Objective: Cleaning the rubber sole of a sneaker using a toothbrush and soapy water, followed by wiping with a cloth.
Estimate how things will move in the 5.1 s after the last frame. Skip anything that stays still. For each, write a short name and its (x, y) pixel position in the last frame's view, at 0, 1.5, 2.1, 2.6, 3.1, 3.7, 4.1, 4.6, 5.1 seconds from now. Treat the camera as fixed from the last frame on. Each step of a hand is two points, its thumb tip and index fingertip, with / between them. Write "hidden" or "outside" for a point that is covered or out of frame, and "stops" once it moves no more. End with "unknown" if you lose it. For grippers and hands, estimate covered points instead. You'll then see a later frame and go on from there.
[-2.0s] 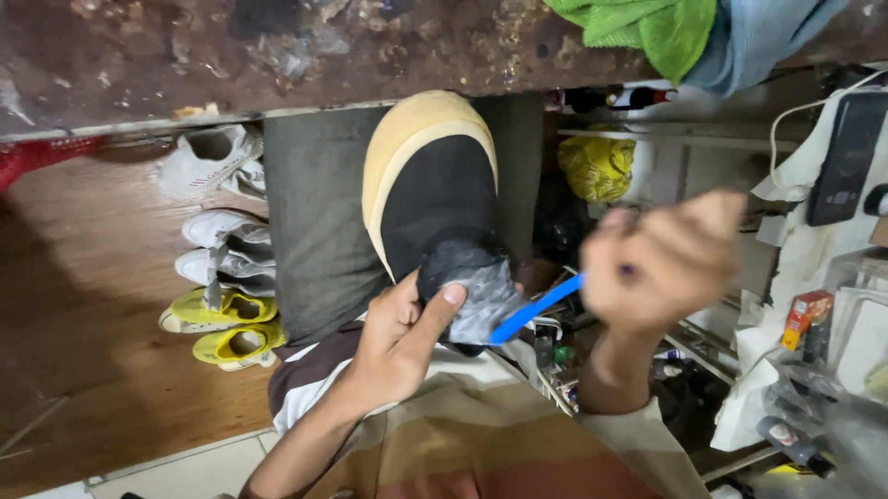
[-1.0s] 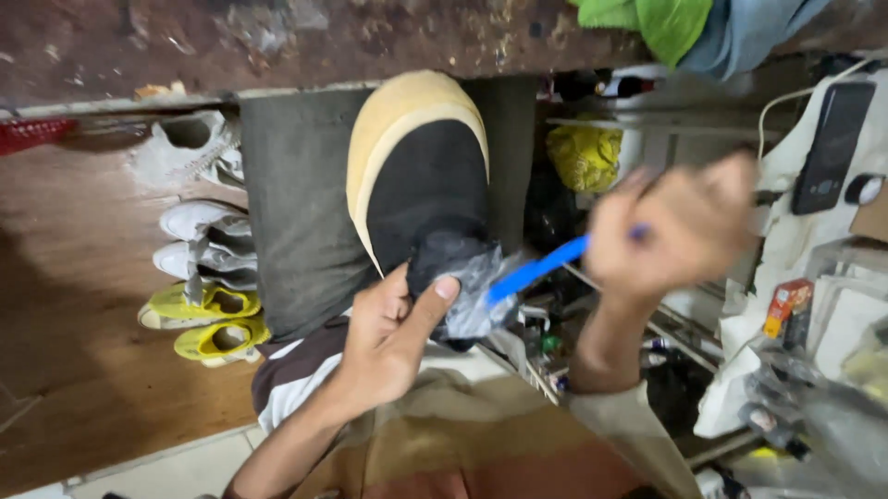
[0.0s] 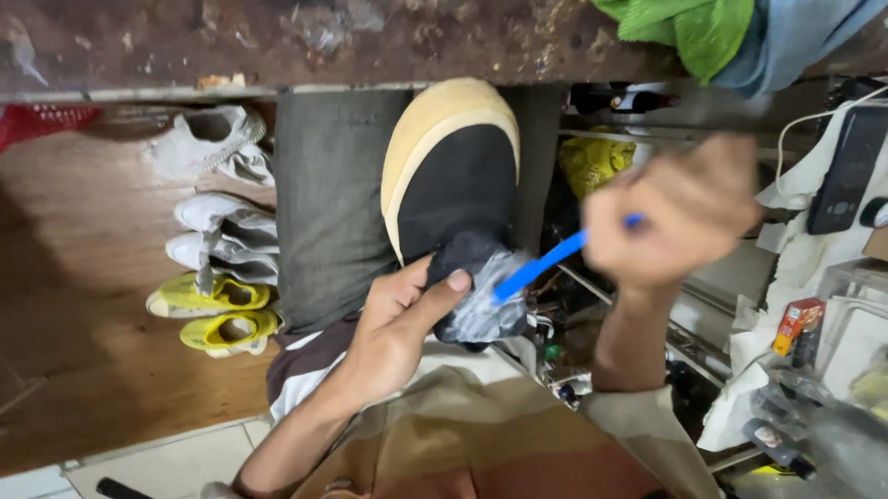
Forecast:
black sneaker with cream rubber sole: (457, 215) (449, 226) (447, 223) (449, 217) (450, 221) (474, 219) (478, 216) (481, 221) (475, 224)
bright blue toothbrush: (563, 251) (490, 307) (502, 276) (495, 297) (516, 259) (502, 276) (500, 247) (493, 284) (479, 295)
left hand: (461, 276)/(433, 310) (414, 258)/(395, 314) (441, 308)/(465, 301) (501, 334)/(479, 274) (491, 330)/(470, 298) (488, 335)/(467, 262) (491, 336)/(471, 260) stops
right hand: (617, 206)/(628, 240) (532, 235)/(549, 286) (567, 195)/(579, 251) (578, 204)/(583, 250) (587, 167)/(603, 220) (559, 219)/(579, 227) (471, 257)/(495, 261) (527, 205)/(542, 242) (524, 184)/(541, 231)

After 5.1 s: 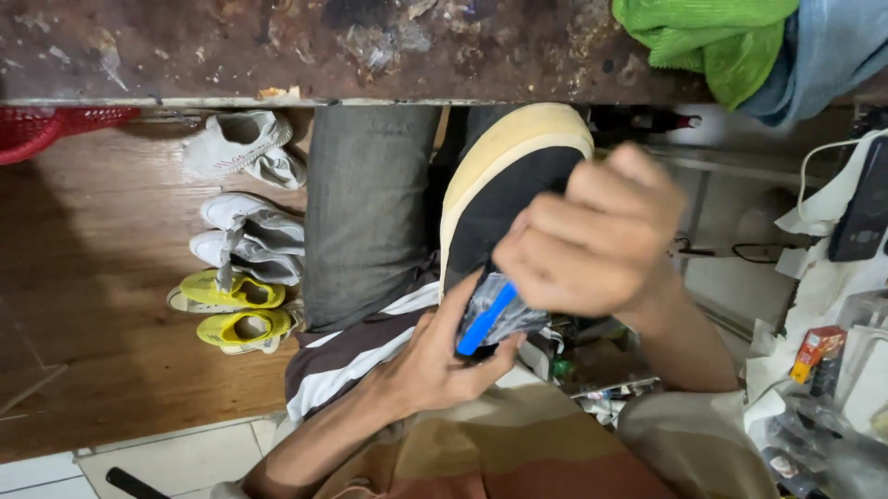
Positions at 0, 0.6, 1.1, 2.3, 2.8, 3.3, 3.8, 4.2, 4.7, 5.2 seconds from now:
black sneaker with cream rubber sole: (499, 229) (502, 223) (507, 228) (507, 225) (515, 256) (509, 249) (503, 241) (488, 204) (480, 230) (491, 234)
bright blue toothbrush: (505, 297) (545, 278) (568, 301) (578, 270) (539, 329) (539, 293) (539, 269) (535, 289) (513, 263) (519, 259)
left hand: (515, 345)/(495, 266) (518, 344)/(485, 267) (506, 363)/(478, 266) (492, 327)/(488, 265) (521, 325)/(491, 261) unknown
right hand: (555, 191)/(569, 237) (607, 213)/(599, 247) (630, 226)/(633, 269) (646, 188)/(662, 253) (573, 268)/(598, 299) unknown

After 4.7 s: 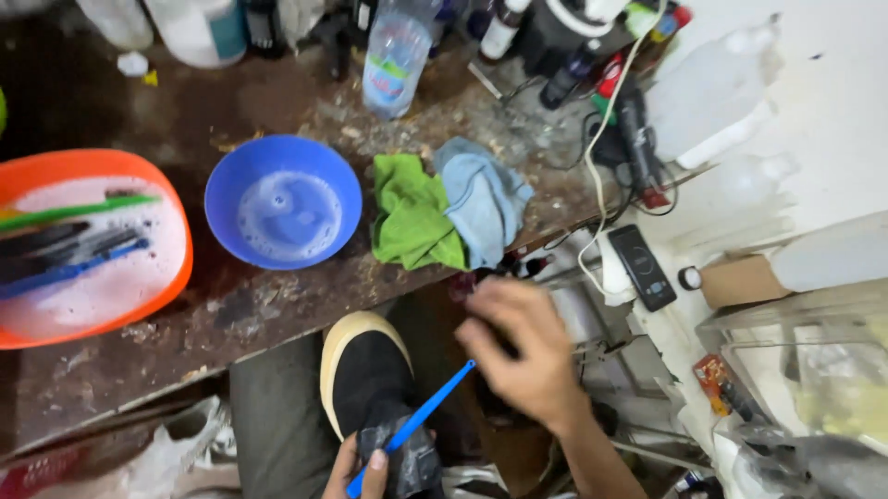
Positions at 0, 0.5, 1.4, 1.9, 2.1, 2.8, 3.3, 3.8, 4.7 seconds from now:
black sneaker with cream rubber sole: (377, 409) (380, 407) (382, 411) (376, 396) stops
bright blue toothbrush: (413, 423) (410, 416) (418, 424) (443, 403) (429, 424) (443, 437) (438, 434) (431, 424) (436, 443)
left hand: (382, 452)/(386, 434) (381, 452)/(377, 423) (378, 446)/(385, 441) (378, 451)/(383, 426) (385, 459)/(381, 425) (373, 462)/(387, 421) (359, 475)/(389, 432) (337, 472)/(379, 427) (346, 473)/(388, 429)
right hand: (467, 331)/(481, 302) (563, 262)/(588, 247) (539, 290)/(485, 299) (456, 353)/(473, 371) (444, 358)/(465, 379) (471, 365)/(485, 386) (474, 363)/(486, 386) (465, 356)/(481, 378) (475, 373)/(497, 403)

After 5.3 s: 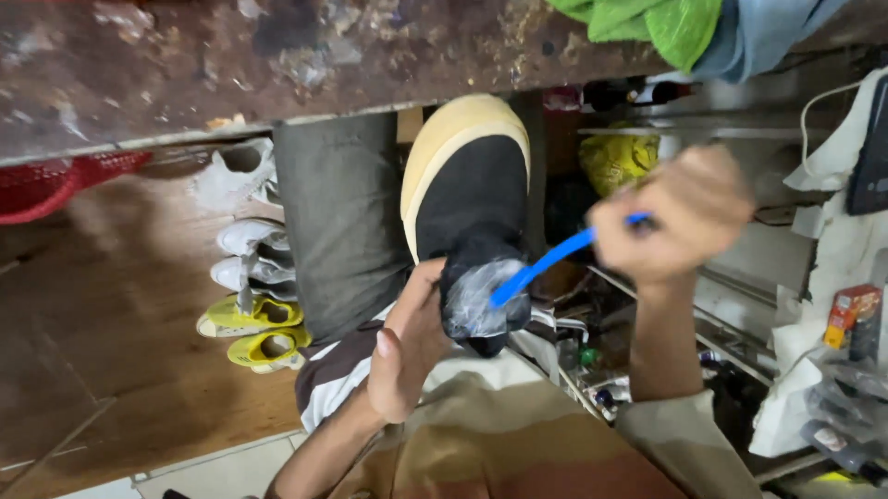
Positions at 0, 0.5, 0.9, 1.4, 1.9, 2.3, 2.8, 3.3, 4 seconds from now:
bright blue toothbrush: (566, 248) (593, 260) (559, 290) (550, 286) (543, 296) (554, 272) (552, 276) (557, 267) (536, 281)
left hand: (382, 331)/(466, 267) (407, 334)/(472, 267) (424, 338)/(470, 269) (430, 335)/(468, 266) (455, 287)/(468, 277) (444, 292)/(462, 283) (413, 316)/(470, 271) (401, 308)/(453, 261) (407, 317)/(480, 263)
right hand: (623, 206)/(636, 246) (646, 235)/(640, 258) (625, 219)/(637, 266) (587, 203)/(613, 260) (571, 210)/(598, 251) (572, 213)/(592, 248) (576, 219)/(595, 252) (593, 196)/(609, 227) (562, 195)/(595, 240)

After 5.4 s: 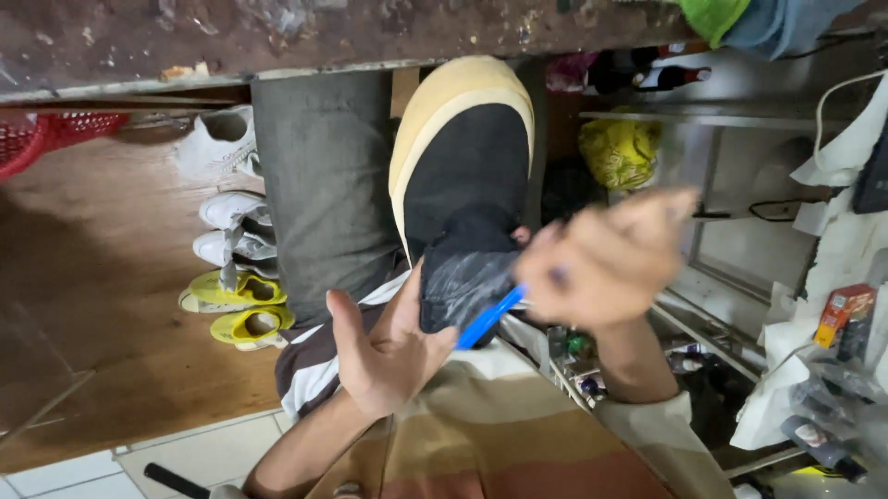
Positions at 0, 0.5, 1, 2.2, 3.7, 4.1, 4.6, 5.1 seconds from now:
black sneaker with cream rubber sole: (465, 202) (461, 232) (447, 219) (458, 220) (463, 183) (466, 183) (467, 186) (461, 199)
bright blue toothbrush: (508, 301) (696, 145) hidden outside (519, 286) (575, 238) (596, 230) (614, 242)
left hand: (333, 290)/(447, 246) (354, 273)/(475, 238) (362, 242)/(480, 227) (343, 238)/(465, 212) (409, 334)/(467, 232) (437, 346)/(474, 241) (394, 302)/(481, 236) (393, 280)/(491, 228)
right hand: (577, 212)/(593, 260) (792, 85)/(737, 107) unknown

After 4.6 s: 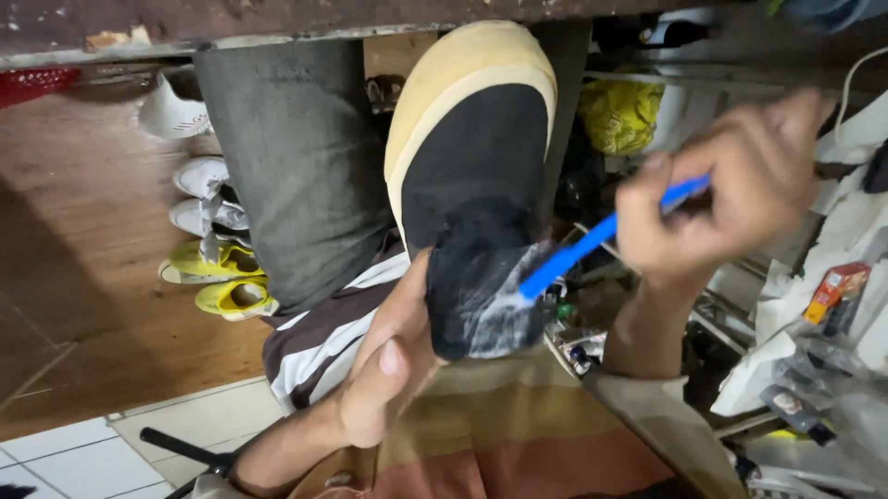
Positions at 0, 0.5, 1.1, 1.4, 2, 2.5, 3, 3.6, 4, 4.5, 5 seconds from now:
bright blue toothbrush: (608, 227) (629, 245) (535, 312) (542, 309) (596, 248) (577, 266) (583, 276) (560, 293) (594, 271) (639, 322) (628, 282)
left hand: (395, 339)/(487, 243) (392, 308)/(499, 236) (412, 273)/(493, 228) (403, 265)/(501, 221) (371, 281)/(499, 229) (338, 265)/(489, 227) (339, 267)/(471, 223) (350, 283)/(470, 229) (402, 291)/(494, 219) (501, 322)/(494, 286) (514, 312)/(500, 295)
right hand: (642, 195)/(650, 213) (683, 215)/(676, 239) (624, 241)/(632, 268) (630, 237)/(622, 268) (647, 226)/(637, 253) (647, 226)/(634, 254) (640, 235)/(638, 273) (642, 227)/(642, 265) (659, 235)/(645, 261) (720, 259)/(689, 287) (696, 256)/(683, 275)

